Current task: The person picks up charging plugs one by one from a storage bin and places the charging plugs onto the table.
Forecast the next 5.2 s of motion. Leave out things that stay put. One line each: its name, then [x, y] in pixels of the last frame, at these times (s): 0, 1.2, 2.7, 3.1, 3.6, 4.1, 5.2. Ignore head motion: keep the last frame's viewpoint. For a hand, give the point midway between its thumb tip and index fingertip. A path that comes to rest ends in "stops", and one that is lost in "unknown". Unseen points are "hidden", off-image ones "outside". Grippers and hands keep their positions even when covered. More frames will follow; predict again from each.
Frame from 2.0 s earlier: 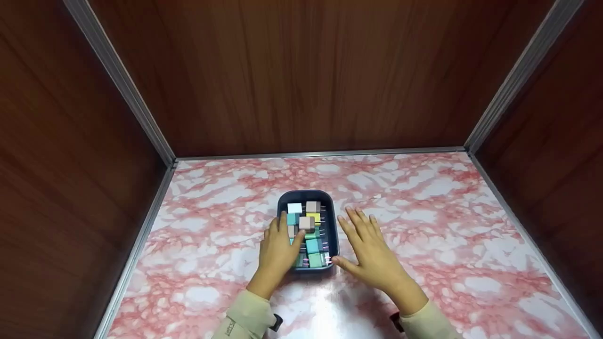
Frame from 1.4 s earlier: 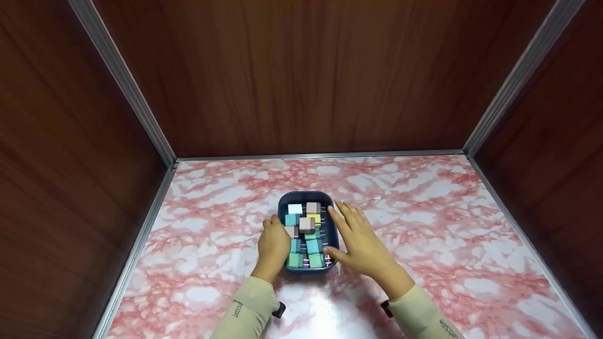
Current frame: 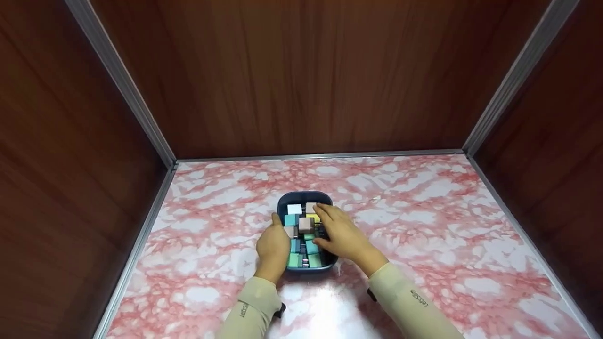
pale pink charging plug: [305, 224] [306, 224] [305, 223] [306, 223] [307, 222] [312, 219] [336, 202]
right hand: [318, 219] [313, 218] [312, 220] [313, 219] [314, 217] [317, 214] [342, 198]

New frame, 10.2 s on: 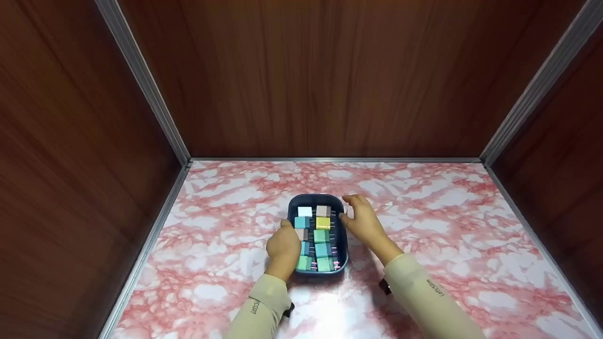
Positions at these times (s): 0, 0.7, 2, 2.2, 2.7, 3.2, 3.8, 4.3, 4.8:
right hand: [346, 203] [332, 211] [322, 227] [323, 228] [324, 230] stops

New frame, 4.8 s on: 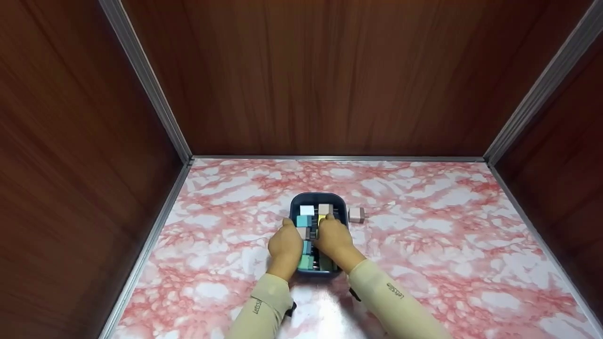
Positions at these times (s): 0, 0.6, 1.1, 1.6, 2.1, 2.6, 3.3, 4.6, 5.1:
green charging plug: [318, 233] [319, 233] [322, 231] [324, 230] [327, 230] [328, 230] [332, 227] [350, 222] [358, 222]
right hand: [324, 233] [324, 233] [327, 231] [327, 229] [328, 228] [330, 229] [337, 224] [355, 222] [362, 220]

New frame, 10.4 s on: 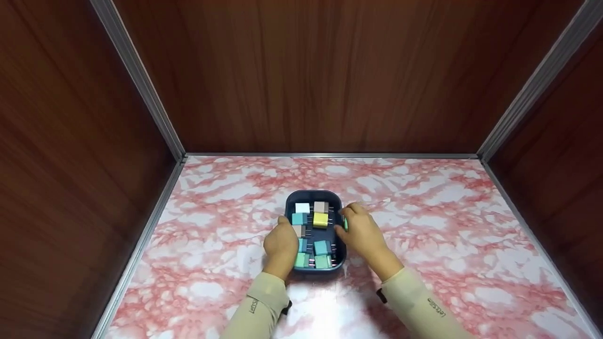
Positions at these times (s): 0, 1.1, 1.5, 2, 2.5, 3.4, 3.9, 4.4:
right hand: [343, 216] [330, 227] [329, 232] [326, 235] [329, 237] [330, 239] [328, 243] [326, 245]

